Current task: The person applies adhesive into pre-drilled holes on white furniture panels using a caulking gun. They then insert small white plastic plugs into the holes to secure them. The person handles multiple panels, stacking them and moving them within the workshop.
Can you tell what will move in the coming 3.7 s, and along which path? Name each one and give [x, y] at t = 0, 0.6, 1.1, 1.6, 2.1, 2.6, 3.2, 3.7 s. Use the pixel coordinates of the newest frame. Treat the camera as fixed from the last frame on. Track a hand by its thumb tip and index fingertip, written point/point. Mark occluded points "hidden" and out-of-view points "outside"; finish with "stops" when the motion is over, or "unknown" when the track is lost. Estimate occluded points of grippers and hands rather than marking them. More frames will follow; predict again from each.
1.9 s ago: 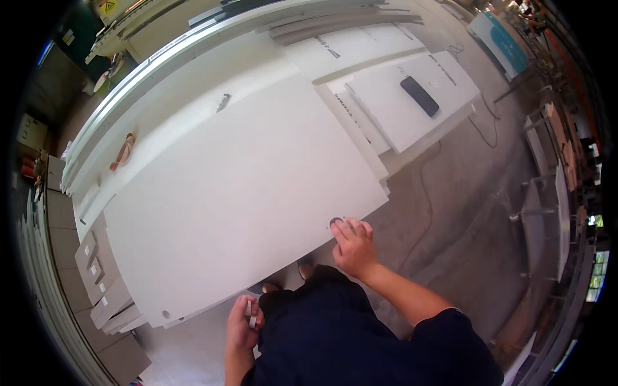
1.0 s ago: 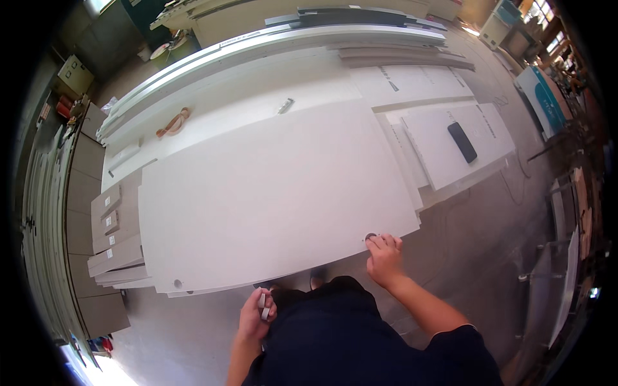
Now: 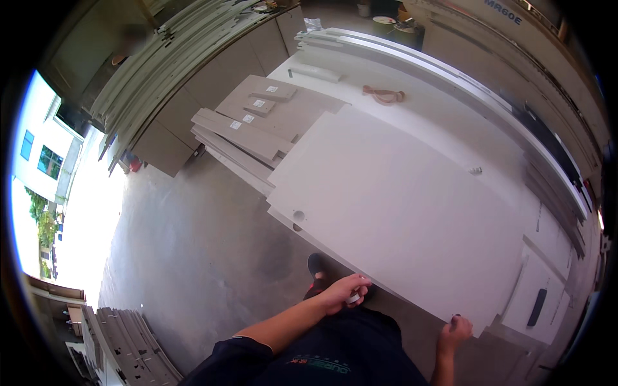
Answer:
white panel with plugged holes: [406, 207] [405, 209] [403, 202] [411, 198] [407, 186] [416, 177] [428, 168] [429, 181]
white panel with drilled holes: hidden [317, 240] [317, 240] [317, 240] [360, 248] [376, 240] [384, 228] [398, 238]
white panel with drilled holes: hidden hidden hidden [340, 244] [340, 244] [340, 244] [354, 235] [396, 250]
small white plastic plug: [353, 295] [315, 258] hidden hidden hidden hidden hidden hidden
left hand: [367, 280]/[368, 285] [320, 241]/[324, 249] [337, 236]/[335, 249] [348, 223]/[345, 233] [327, 239]/[326, 250] [341, 225]/[338, 236] [348, 206]/[342, 215] [305, 202]/[303, 209]
right hand: [450, 326]/[455, 317] [450, 320]/[446, 319] [453, 314]/[451, 316] [464, 299]/[462, 303] [463, 306]/[457, 311] [469, 288]/[464, 292] [464, 281]/[461, 284] [469, 304]/[478, 310]

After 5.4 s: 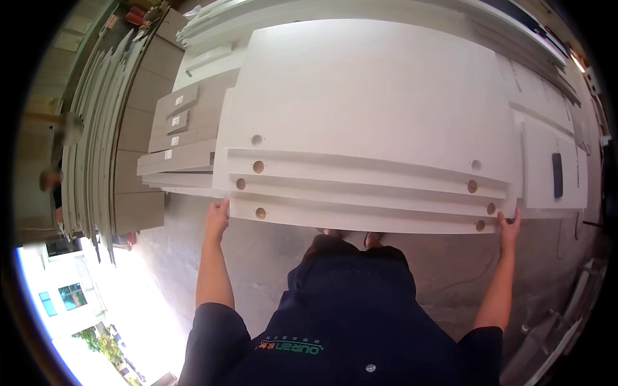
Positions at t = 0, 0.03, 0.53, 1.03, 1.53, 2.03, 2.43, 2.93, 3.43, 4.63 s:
white panel with drilled holes: [365, 219] [365, 219] [295, 225] stops
small white plastic plug: hidden hidden [265, 230] [203, 213] [182, 169] stops
small white plastic plug: hidden hidden hidden hidden [174, 267] [133, 233] [127, 203] [149, 173] stops
yellow caulking gun: hidden hidden hidden hidden hidden hidden hidden hidden [101, 66] [118, 36]
left hand: [223, 203]/[221, 209] [223, 202]/[225, 210] [261, 211]/[269, 213] [208, 227]/[220, 229] [174, 261]/[180, 260] [137, 231]/[141, 229] [130, 210]/[136, 208] [130, 225]/[133, 226] [121, 161]/[123, 162] [125, 73]/[128, 74]
right hand: [499, 210]/[513, 203] [501, 210]/[516, 205] [291, 236]/[283, 216] [216, 216]/[214, 208] [189, 170]/[187, 166] [169, 194]/[168, 184] [135, 203]/[133, 198] [155, 179]/[155, 174] [149, 172]/[151, 167] [134, 40]/[136, 35]

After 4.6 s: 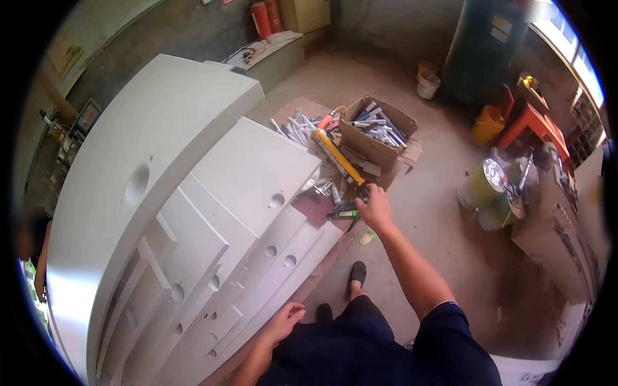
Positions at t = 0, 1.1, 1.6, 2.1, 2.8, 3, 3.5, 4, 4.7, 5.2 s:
yellow caulking gun: [348, 166] [453, 247] hidden hidden hidden hidden hidden hidden hidden hidden
left hand: [301, 313]/[302, 309] [375, 269]/[382, 262] outside unknown
right hand: [357, 202]/[368, 189] [421, 291]/[431, 266] outside unknown

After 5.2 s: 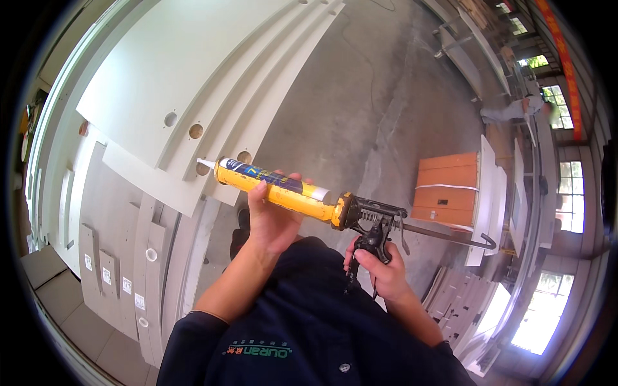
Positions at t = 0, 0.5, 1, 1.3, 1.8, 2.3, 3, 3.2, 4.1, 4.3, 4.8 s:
yellow caulking gun: [301, 199] [302, 198] [300, 197] [300, 197] [307, 195] [317, 178] [296, 176] [296, 174] [327, 179] [348, 195] [348, 208]
left hand: [262, 184]/[283, 174] [273, 185]/[290, 175] [270, 185]/[289, 175] [269, 185]/[288, 175] [278, 184]/[295, 175] [295, 164]/[317, 163] [265, 156]/[293, 153] [261, 154]/[292, 150] [317, 165]/[332, 167] [341, 184]/[353, 185] [332, 193]/[347, 195]
right hand: [359, 256]/[351, 247] [370, 252]/[364, 244] [370, 254]/[366, 246] [370, 254]/[367, 248] [378, 251]/[374, 245] [383, 241]/[375, 238] [359, 249]/[362, 238] [359, 249]/[363, 237] [383, 250]/[378, 241] [394, 260]/[390, 253] [389, 265]/[388, 258]

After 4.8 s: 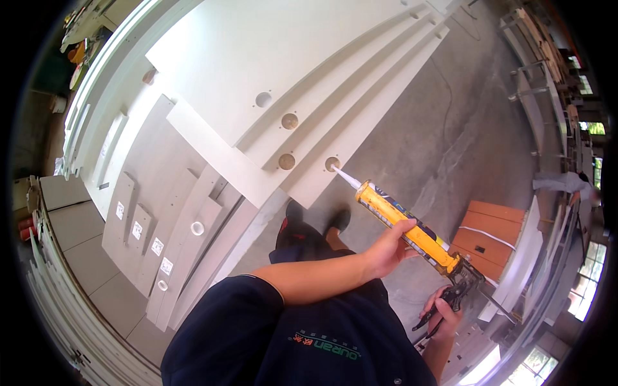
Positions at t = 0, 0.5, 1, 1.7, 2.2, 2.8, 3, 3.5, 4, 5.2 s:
yellow caulking gun: [421, 237] [420, 237] [427, 234] [497, 143] [492, 94] [492, 74] [494, 70] [494, 73] [490, 60] [484, 50]
left hand: [413, 220]/[423, 224] [410, 218]/[422, 222] [427, 221]/[432, 222] [506, 129]/[497, 135] [491, 80]/[490, 89] [484, 60]/[488, 69] [485, 57]/[488, 65] [490, 60]/[492, 68] [483, 48]/[486, 57] [480, 35]/[481, 44]
right hand: [439, 301]/[439, 293] [438, 303]/[439, 297] [448, 295]/[446, 287] [503, 202]/[498, 197] [513, 136]/[509, 135] [519, 108]/[518, 107] [522, 104]/[521, 103] [523, 106]/[520, 105] [518, 94]/[515, 92] [517, 87]/[513, 85]

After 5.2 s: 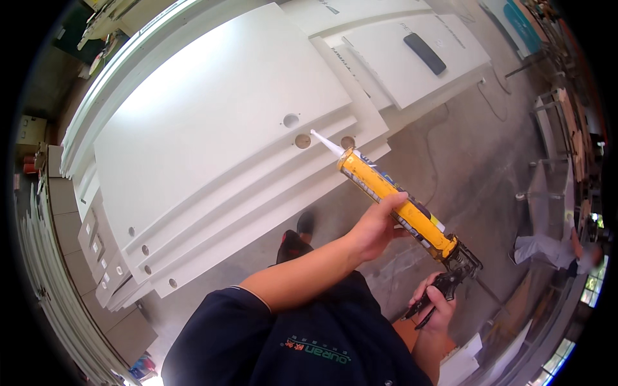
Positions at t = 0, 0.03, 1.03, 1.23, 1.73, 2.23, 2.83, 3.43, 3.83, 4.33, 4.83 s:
yellow caulking gun: [409, 213] [407, 213] [399, 211] [400, 212] [401, 210] [401, 211] [418, 223] [319, 274] [205, 357] [173, 383] [133, 371]
left hand: [405, 193]/[414, 200] [401, 192]/[411, 199] [382, 187]/[396, 189] [382, 188]/[396, 190] [379, 185]/[398, 186] [382, 186]/[404, 190] [429, 224]/[426, 219] [346, 320]/[320, 302] outside/[201, 385] outside [129, 380]/[128, 380]
right hand: [431, 290]/[431, 280] [430, 289]/[431, 279] [467, 297]/[445, 260] [490, 293]/[452, 263] [489, 297]/[456, 268] [481, 294]/[453, 269] [459, 274]/[449, 256] [371, 274]/[359, 263] [249, 346]/[240, 335] [203, 375]/[200, 371] [153, 368]/[154, 368]

